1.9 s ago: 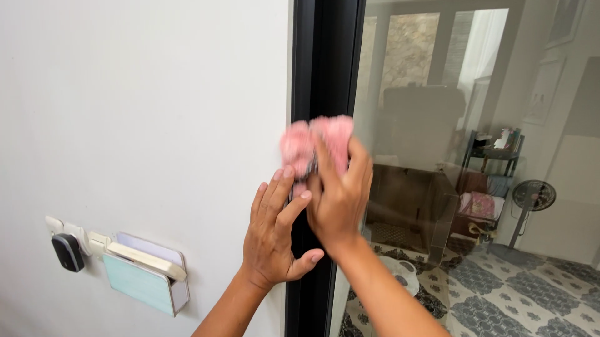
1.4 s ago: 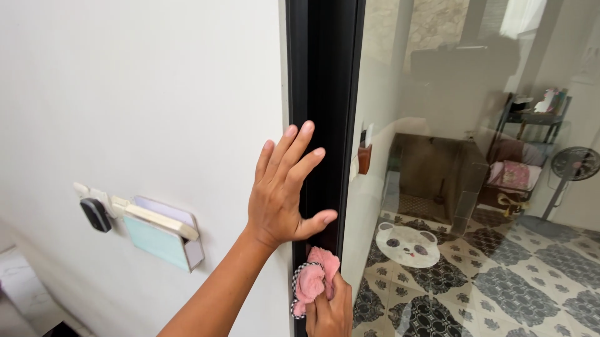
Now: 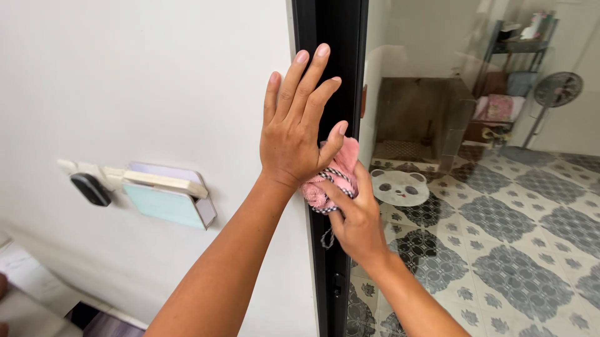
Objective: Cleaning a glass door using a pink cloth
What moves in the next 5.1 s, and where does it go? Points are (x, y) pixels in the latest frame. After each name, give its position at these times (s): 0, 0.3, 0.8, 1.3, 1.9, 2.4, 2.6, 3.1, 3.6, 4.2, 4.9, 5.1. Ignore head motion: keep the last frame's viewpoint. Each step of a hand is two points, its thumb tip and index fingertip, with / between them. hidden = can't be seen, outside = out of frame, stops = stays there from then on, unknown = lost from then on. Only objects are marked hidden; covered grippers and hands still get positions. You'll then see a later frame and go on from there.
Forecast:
pink cloth with checkered trim: (332, 180) (331, 203) (333, 190) (332, 213) (331, 239) (327, 257) (330, 295) (341, 246) (346, 290) (358, 321) (370, 299) (376, 277)
left hand: (344, 119)/(339, 82) (344, 119)/(341, 83) (342, 119)/(342, 90) (344, 117)/(342, 90) (345, 119)/(340, 92) (358, 156)/(346, 150) (354, 211)/(342, 195) (345, 223)/(333, 222) (342, 221)/(330, 225) (341, 218)/(332, 225) (345, 219)/(334, 225) (346, 220)/(336, 225)
right hand: (340, 206)/(318, 182) (339, 226)/(327, 207) (341, 214)/(328, 193) (338, 248)/(327, 219) (313, 260)/(322, 242) (312, 272)/(317, 263) (318, 306)/(328, 297) (333, 253)/(342, 240) (334, 298)/(333, 293) (351, 319)/(352, 316) (354, 287)/(349, 292) (353, 267)/(352, 268)

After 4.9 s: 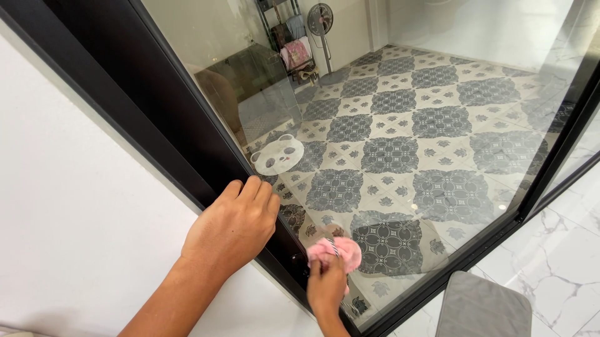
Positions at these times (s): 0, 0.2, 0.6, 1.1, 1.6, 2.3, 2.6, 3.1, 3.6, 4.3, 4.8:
pink cloth with checkered trim: (335, 254) (326, 232) (328, 232) (309, 222) (328, 260) (314, 261) (337, 294) (328, 275) (315, 259) (307, 250) (275, 197)
left hand: (260, 205)/(255, 220) (262, 204)/(256, 218) (262, 205)/(258, 218) (263, 207)/(259, 219) (262, 206)/(258, 222) (287, 232)/(274, 230) (284, 240)/(280, 228) (283, 238)/(278, 232) (287, 242)/(283, 227) (237, 165)/(213, 152) (217, 148)/(177, 158)
right hand: (315, 258)/(315, 266) (302, 243)/(303, 244) (321, 243)/(331, 220) (295, 237)/(308, 216) (315, 268)/(320, 259) (311, 281)/(321, 258) (332, 302)/(334, 297) (320, 284)/(326, 279) (309, 268)/(316, 261) (297, 267)/(307, 248) (271, 228)/(275, 200)

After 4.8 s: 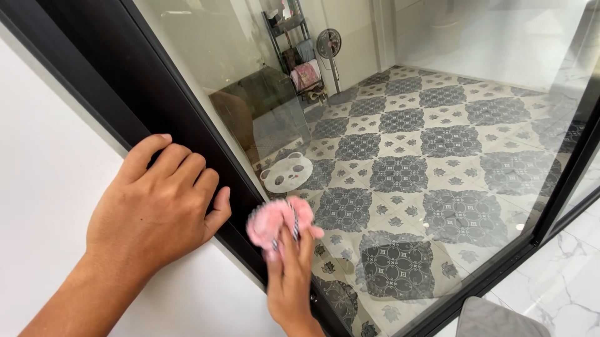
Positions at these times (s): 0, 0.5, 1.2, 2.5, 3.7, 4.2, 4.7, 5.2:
pink cloth with checkered trim: (281, 223) (271, 214) (266, 245) (303, 280) (327, 319) (319, 294) (233, 180) (249, 189)
left hand: (230, 182)/(195, 190) (226, 178)/(199, 189) (97, 160)/(41, 70) (99, 165)/(39, 78) (251, 266)/(240, 218) (254, 268)/(248, 223) (270, 301)/(250, 244) (184, 181)/(113, 115)
right hand: (277, 252)/(281, 225) (269, 241)/(275, 217) (267, 257)/(268, 246) (304, 283)/(291, 268) (326, 330)/(324, 318) (318, 302)/(319, 292) (243, 210)/(237, 182) (252, 208)/(246, 182)

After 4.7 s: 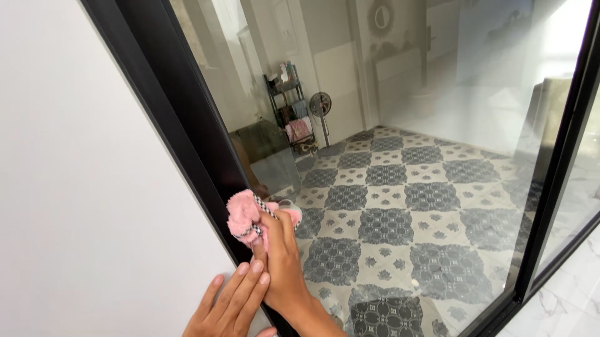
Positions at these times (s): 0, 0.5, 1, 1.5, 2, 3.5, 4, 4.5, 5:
pink cloth with checkered trim: (255, 217) (265, 226) outside (246, 175) outside (257, 173) (326, 221) (377, 257) (508, 219)
left hand: (281, 328)/(266, 273) (228, 214)/(191, 165) (220, 188)/(168, 136) (222, 190)/(170, 138) (234, 205)/(171, 150) (237, 202)/(200, 156) (234, 194)/(205, 157) (238, 193)/(211, 153) (352, 211)/(349, 165)
right hand: (262, 244)/(258, 219) (268, 243)/(261, 221) outside (245, 194)/(250, 183) outside (262, 188)/(262, 168) unknown

